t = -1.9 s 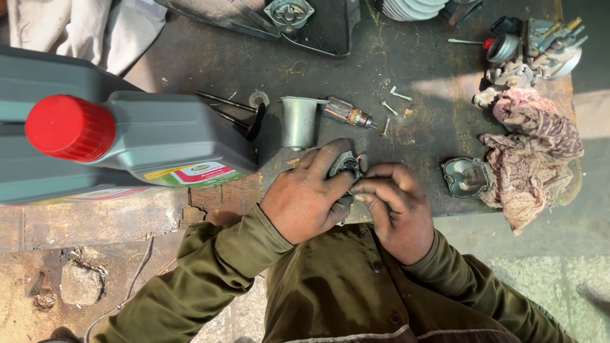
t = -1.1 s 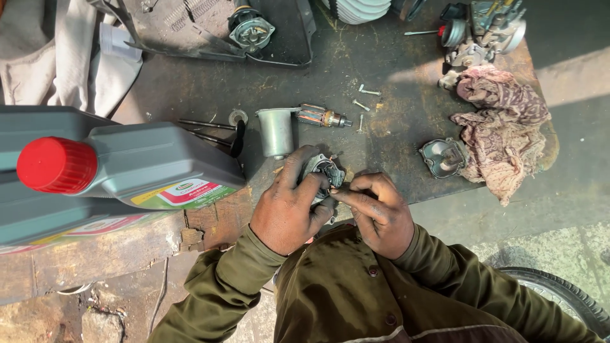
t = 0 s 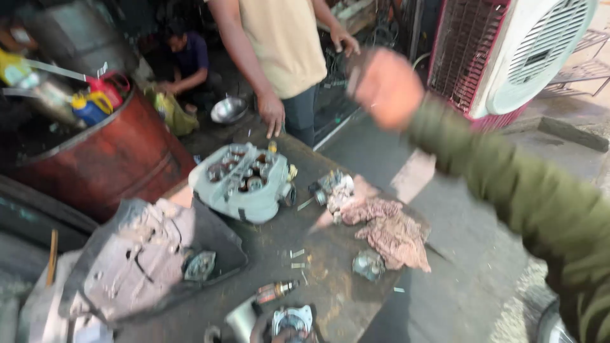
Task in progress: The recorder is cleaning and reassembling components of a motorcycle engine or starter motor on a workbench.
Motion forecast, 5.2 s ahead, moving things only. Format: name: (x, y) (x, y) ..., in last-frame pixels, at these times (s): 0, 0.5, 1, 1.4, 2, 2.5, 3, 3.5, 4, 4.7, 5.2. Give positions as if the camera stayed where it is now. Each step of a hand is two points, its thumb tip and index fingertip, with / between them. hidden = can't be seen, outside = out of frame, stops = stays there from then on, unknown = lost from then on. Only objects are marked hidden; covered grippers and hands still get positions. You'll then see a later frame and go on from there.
silver starter motor end housing with brush holder: outside outside outside outside outside (309, 342) outside outside outside stops
right hand: (358, 89)/(354, 77) (325, 290)/(310, 276) (317, 320)/(301, 306) (325, 279)/(319, 272) (328, 271)/(324, 265) (335, 243)/(332, 238) (350, 266)/(342, 261) (309, 342)/(296, 340) (320, 342)/(302, 342) outside/(306, 341) (318, 340)/(308, 332)

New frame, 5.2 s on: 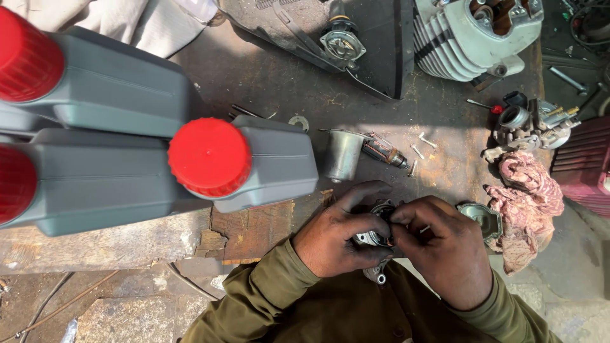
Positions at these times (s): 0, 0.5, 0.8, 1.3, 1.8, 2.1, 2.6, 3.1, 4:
silver starter motor end housing with brush holder: (377, 232) (388, 228) (392, 224) (397, 225) (396, 223) (403, 222) (403, 217) (401, 213) (412, 216)
left hand: (384, 260)/(385, 237) (390, 258)/(394, 233) (393, 254)/(394, 229) (402, 251)/(400, 227) (405, 242)/(395, 221) (413, 243)/(404, 221) (415, 235)/(407, 214) (414, 228)/(402, 210) (419, 240)/(412, 217)
right hand: (398, 230)/(400, 217) (407, 230)/(412, 217) (409, 224)/(424, 215) (411, 220)/(417, 206) (414, 217)/(412, 198) (416, 214)/(425, 188) (414, 207)/(420, 192) (412, 199)/(416, 188) (448, 198)/(450, 181)

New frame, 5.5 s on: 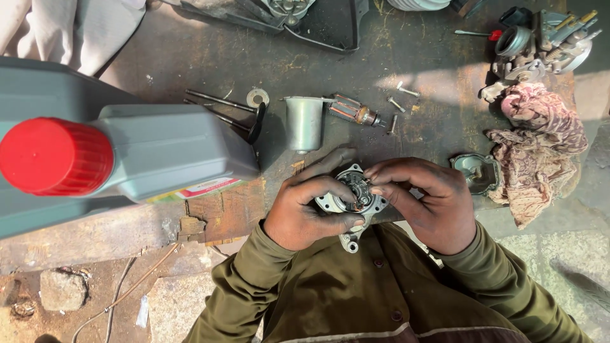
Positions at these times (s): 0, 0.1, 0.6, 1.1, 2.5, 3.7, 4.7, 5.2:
silver starter motor end housing with brush holder: (352, 198) (353, 203) (359, 207) (361, 231) (373, 246) (382, 248) (384, 255) (387, 258)
left hand: (357, 224)/(347, 198) (358, 230)/(350, 205) (365, 235)/(360, 207) (361, 215)/(363, 209) (391, 251)/(381, 235) (397, 261)/(382, 240) (381, 260)/(371, 244) (387, 262)/(372, 252)
right hand: (380, 189)/(378, 179) (381, 195)/(385, 179) (384, 208)/(376, 199) (390, 201)/(394, 184) (402, 249)/(384, 226) (386, 237)/(370, 207) (417, 241)/(398, 228) (426, 254)/(409, 235)

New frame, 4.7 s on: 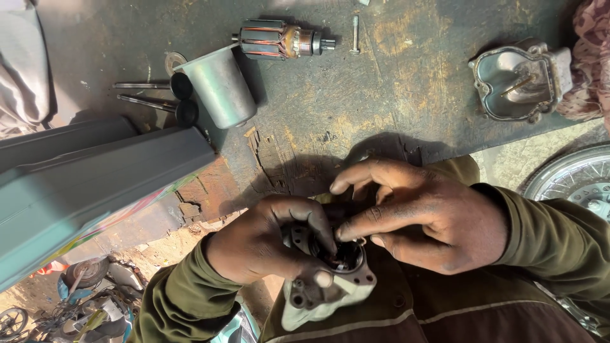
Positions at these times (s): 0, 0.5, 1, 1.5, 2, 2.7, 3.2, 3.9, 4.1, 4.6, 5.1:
silver starter motor end housing with brush holder: (328, 272) (316, 287) (306, 304) (295, 315) (292, 325) (285, 324) (286, 337) outside outside outside outside
left hand: (323, 280)/(327, 251) (311, 295)/(319, 267) (304, 309)/(318, 279) (291, 320)/(307, 290) (287, 330)/(304, 302) (283, 324)/(306, 297) outside/(297, 325) outside/(289, 342) outside outside/(296, 338) outside/(304, 333)
right hand: (386, 243)/(346, 237) (378, 273)/(353, 250) (376, 287)/(337, 287) (364, 300)/(326, 294) (350, 316)/(323, 303) (332, 316)/(304, 315) (337, 337)/(312, 315) outside/(292, 339) outside outside/(310, 333) (348, 340)/(334, 330)

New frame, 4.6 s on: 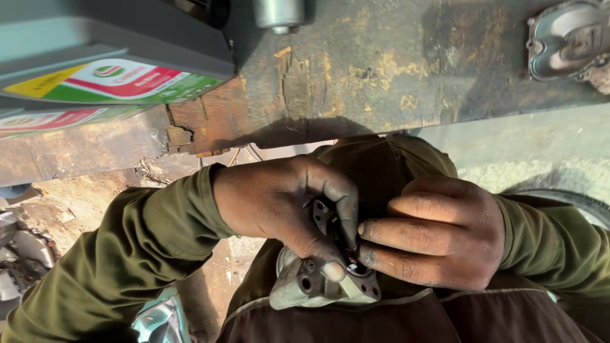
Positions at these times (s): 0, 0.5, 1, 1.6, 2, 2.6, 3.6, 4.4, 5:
silver starter motor end housing with brush holder: (326, 264) (345, 256) (334, 263) (325, 267) (320, 268) (314, 268) (311, 265) (309, 265) (304, 269)
left hand: (332, 274)/(345, 252) (347, 272)/(359, 244) (337, 277)/(350, 249) (327, 279)/(343, 252) (324, 276)/(339, 252) (319, 275)/(333, 253) (315, 268)/(327, 245) (310, 270)/(328, 246) (304, 267)/(326, 244)
right hand: (380, 264)/(365, 246) (410, 254)/(396, 242) (393, 256)/(387, 252) (386, 236)/(377, 232) (384, 260)/(370, 253) (367, 255)/(347, 257) (359, 252)/(343, 255) (359, 243)/(347, 244) (357, 266)/(335, 258)

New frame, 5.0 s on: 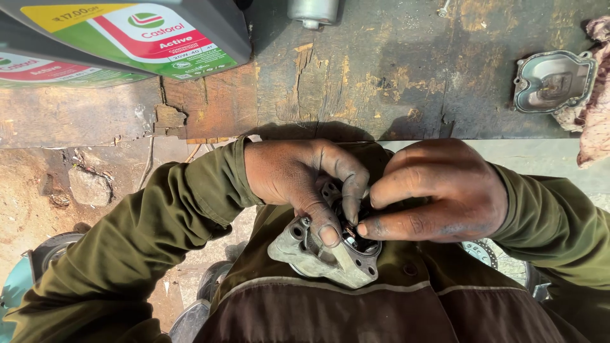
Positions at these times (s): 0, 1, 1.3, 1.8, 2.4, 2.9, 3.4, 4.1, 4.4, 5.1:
silver starter motor end housing with brush holder: (327, 244) (324, 241) (325, 243) (324, 243) (323, 244) (326, 243) (323, 244) (336, 154) (344, 152) (369, 133)
left hand: (328, 241)/(346, 223) (329, 238)/(343, 221) (330, 240)/(345, 223) (331, 236)/(344, 223) (328, 237)/(346, 226) (324, 247)/(337, 229) (322, 263)/(333, 244) (343, 172)/(341, 143) (355, 175)/(353, 142) (371, 161)/(373, 132)
right hand: (383, 242)/(368, 231) (374, 232)/(357, 224) (374, 229)/(360, 222) (386, 226)/(362, 229) (391, 223)/(356, 245) (399, 241)/(356, 236) (400, 244)/(361, 233) (390, 160)/(372, 137) (378, 163)/(387, 147) (381, 118)/(408, 77)

